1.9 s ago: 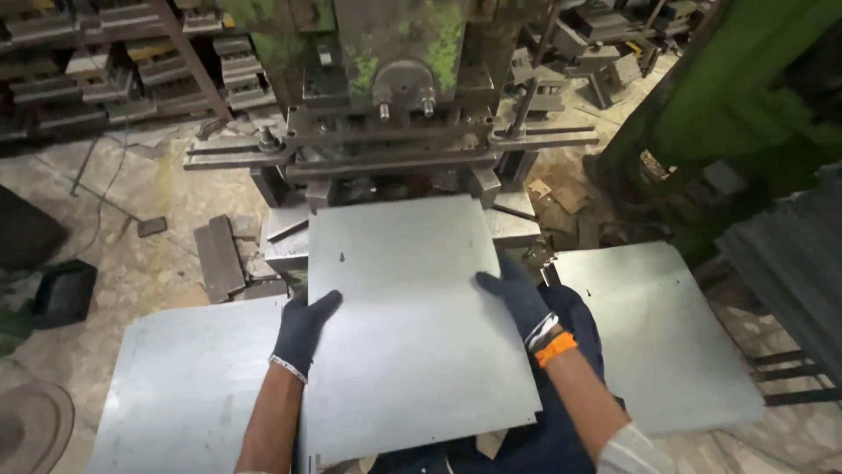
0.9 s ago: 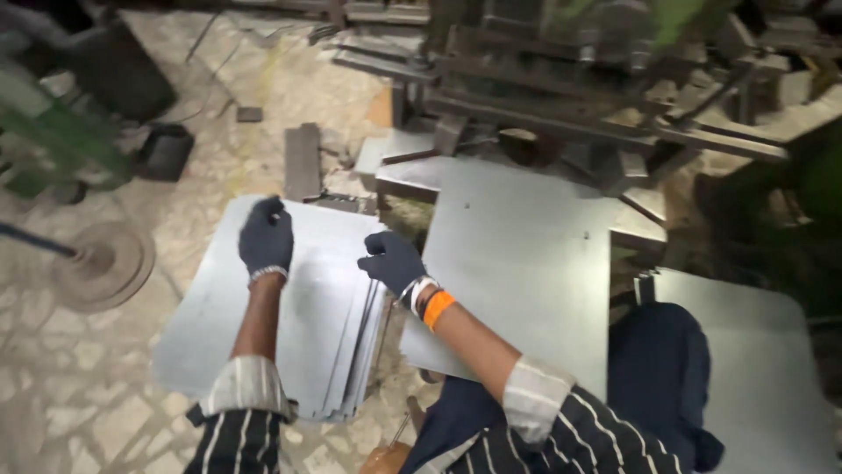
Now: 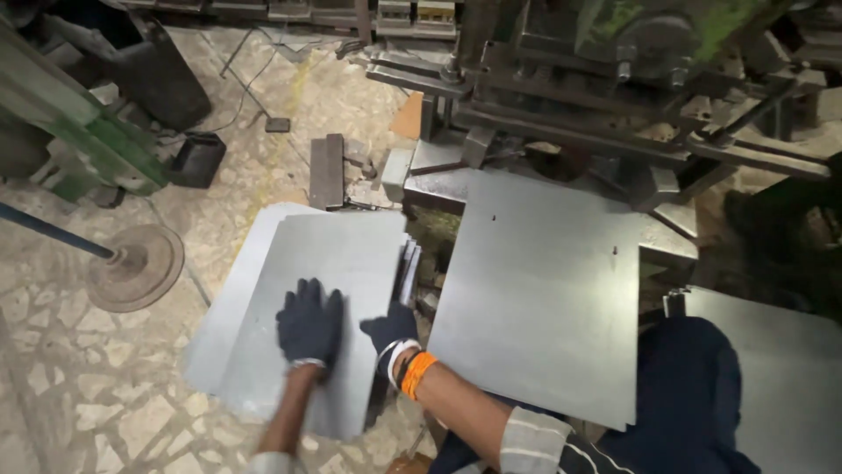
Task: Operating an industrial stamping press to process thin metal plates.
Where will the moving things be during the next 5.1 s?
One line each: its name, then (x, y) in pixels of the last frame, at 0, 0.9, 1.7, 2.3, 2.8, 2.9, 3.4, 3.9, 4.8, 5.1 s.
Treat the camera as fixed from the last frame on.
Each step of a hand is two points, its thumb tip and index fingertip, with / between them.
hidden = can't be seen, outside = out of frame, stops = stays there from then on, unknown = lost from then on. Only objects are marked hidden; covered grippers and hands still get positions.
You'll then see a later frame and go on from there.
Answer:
thin grey metal plate: (320, 313) (619, 237) (615, 182) (605, 183) (607, 182) (605, 181) (597, 188) (600, 190) (576, 294) (572, 295)
left hand: (340, 293)/(316, 283) (499, 226)/(482, 204) (516, 154)/(492, 151) (516, 149)/(496, 147) (515, 149)/(494, 150) (520, 150)/(498, 151) (514, 149)/(491, 149) (520, 151)/(498, 140) (505, 251)/(477, 230) (509, 263)/(481, 231)
right hand: (364, 324)/(381, 318) (681, 250)/(697, 228) (676, 176)/(682, 169) (667, 177)/(675, 171) (669, 177)/(678, 170) (667, 178)/(677, 169) (665, 178)/(676, 170) (668, 177)/(678, 162) (628, 269)/(666, 254) (626, 263)/(658, 253)

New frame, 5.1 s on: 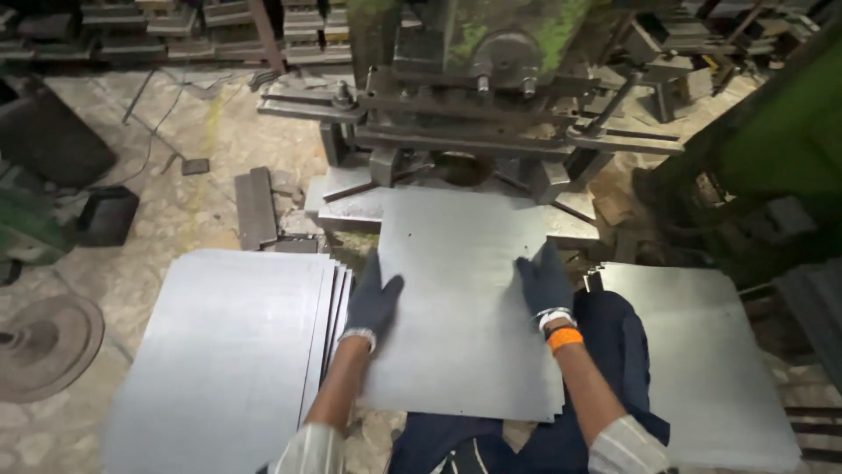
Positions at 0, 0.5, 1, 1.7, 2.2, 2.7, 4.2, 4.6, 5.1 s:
thin grey metal plate: (463, 298) (445, 289) (445, 289) (445, 289) (445, 289) (445, 289) (445, 289) (445, 289) hidden
thin grey metal plate: (221, 355) (221, 355) (208, 355) (266, 305) (454, 244) (462, 192) (452, 197) (447, 252) (450, 292)
left hand: (403, 278)/(376, 251) (348, 237)/(339, 232) (173, 307)/(131, 296) (194, 313)/(180, 308) (371, 269)/(362, 234) (399, 175)/(385, 171) (400, 166)/(384, 169) (382, 243)/(367, 231) (353, 261)/(338, 244)
right hand: (519, 254)/(548, 239) (417, 239)/(409, 222) (302, 360)/(285, 343) (339, 275)/(340, 279) (543, 249)/(544, 238) (536, 166)/(545, 160) (527, 168)/(531, 167) (525, 243)/(538, 218) (538, 271)/(557, 255)

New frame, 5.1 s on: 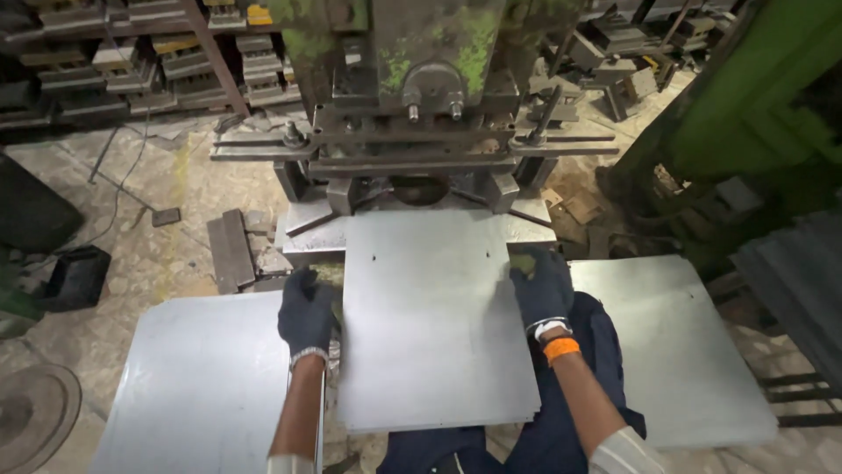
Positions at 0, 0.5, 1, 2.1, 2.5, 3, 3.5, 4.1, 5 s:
thin grey metal plate: (204, 388) (204, 388) (199, 395) (380, 264) (432, 227) (427, 209) (423, 206) (426, 207) (423, 227)
left hand: (329, 285)/(313, 271) (209, 312)/(200, 299) (200, 386)/(164, 383) (306, 293)/(307, 286) (364, 231)/(352, 227) (367, 189)/(353, 187) (366, 185)/(353, 185) (369, 186)/(354, 189) (368, 212)/(348, 200)
right hand: (511, 271)/(527, 254) (281, 352)/(280, 328) (289, 383)/(284, 398) (467, 253)/(462, 243) (501, 218)/(510, 202) (489, 180)/(494, 174) (488, 179)/(493, 174) (490, 177)/(496, 172) (488, 214)/(499, 193)

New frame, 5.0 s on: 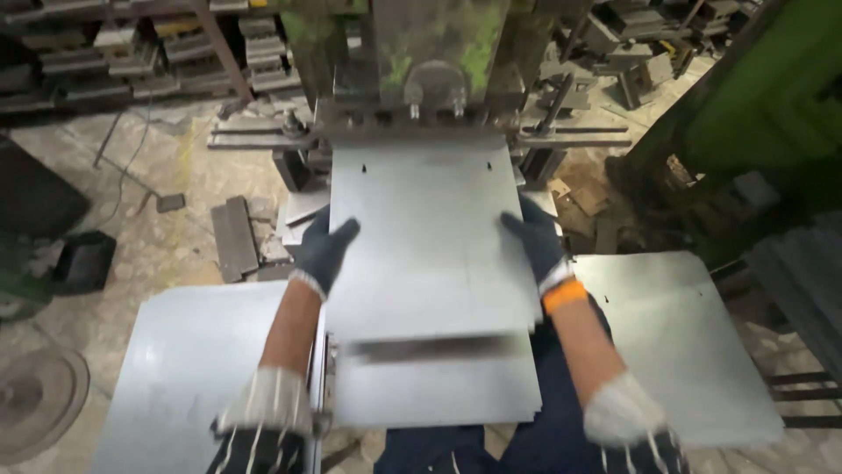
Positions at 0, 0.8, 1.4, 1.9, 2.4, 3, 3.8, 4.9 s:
thin grey metal plate: (426, 230) (442, 314) stops
thin grey metal plate: (208, 382) (208, 382) (208, 382) (208, 405) (227, 408) (430, 273) (428, 214) (426, 212)
left hand: (365, 217)/(344, 202) (373, 308)/(342, 289) (159, 340)/(139, 330) (211, 389)/(174, 385) (189, 403)/(154, 388) (345, 297)/(340, 276) (361, 197)/(347, 194) (361, 189)/(347, 190)
right hand: (497, 218)/(509, 195) (498, 294)/(523, 283) (267, 394)/(271, 357) (300, 386)/(308, 381) (263, 379)/(283, 370) (512, 261)/(511, 238) (495, 179)/(504, 164) (490, 178)/(495, 175)

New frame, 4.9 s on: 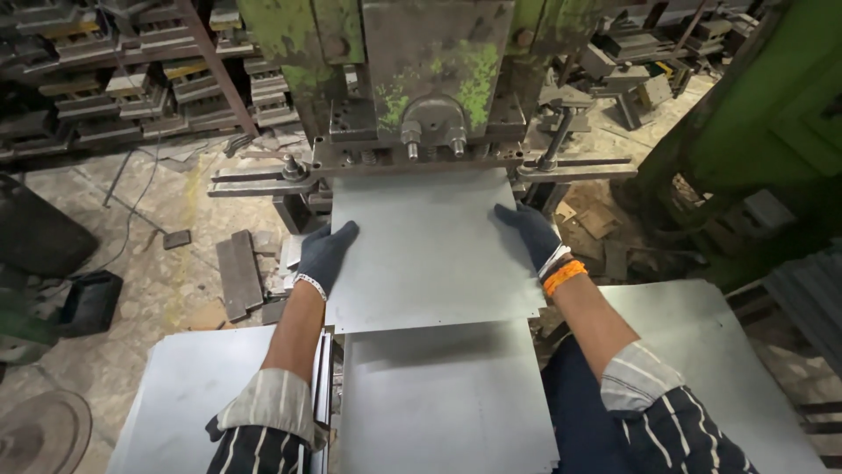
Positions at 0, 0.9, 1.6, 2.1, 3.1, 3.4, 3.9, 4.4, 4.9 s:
thin grey metal plate: (429, 244) (446, 375) (443, 367) (444, 362) (449, 400) stops
thin grey metal plate: (204, 408) (204, 408) (204, 408) (204, 408) (204, 464) (198, 456) (261, 381) (430, 307) (434, 259)
left hand: (362, 224)/(348, 225) (360, 375)/(346, 354) (391, 360)/(343, 323) (384, 344)/(347, 314) (199, 471)/(156, 464) (209, 459)/(171, 452) (171, 440)/(169, 425) (356, 325)/(338, 305) (360, 249)/(346, 244)
right hand: (494, 210)/(499, 206) (524, 353)/(524, 323) (518, 386)/(546, 350) (513, 357)/(538, 334) (314, 458)/(327, 463) (279, 438)/(296, 442) (339, 356)/(338, 343) (515, 299)/(528, 281) (509, 229)/(517, 219)

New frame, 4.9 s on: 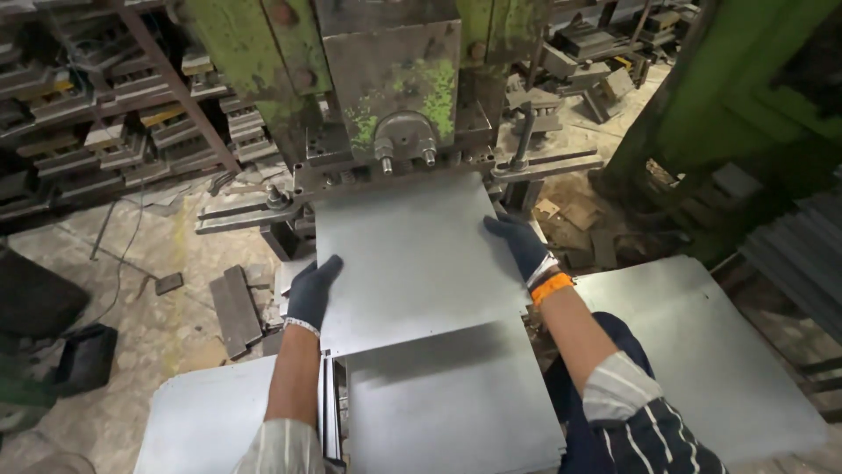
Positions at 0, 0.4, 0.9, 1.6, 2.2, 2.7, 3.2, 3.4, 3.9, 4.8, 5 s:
thin grey metal plate: (416, 261) (410, 251) (417, 255) (410, 254) (414, 258) (429, 409) (431, 387) (432, 380) (406, 381) stops
thin grey metal plate: (221, 428) (221, 428) (221, 428) (221, 428) (221, 428) (221, 428) (221, 428) (221, 428) (221, 428) outside outside
left hand: (342, 260)/(329, 258) (340, 253)/(326, 255) (342, 254)/(330, 254) (336, 250)/(323, 252) (343, 248)/(329, 245) (340, 389)/(339, 392) (362, 350)/(333, 330) (359, 345)/(334, 323) (225, 421)/(213, 413) outside outside
right hand: (482, 223)/(489, 213) (477, 214)/(487, 205) (480, 216)/(489, 205) (473, 215)/(481, 205) (475, 213)/(483, 201) (501, 348)/(499, 321) (487, 328)/(508, 302) (486, 327)/(509, 302) (298, 457)/(281, 424) outside (244, 473)/(255, 465)

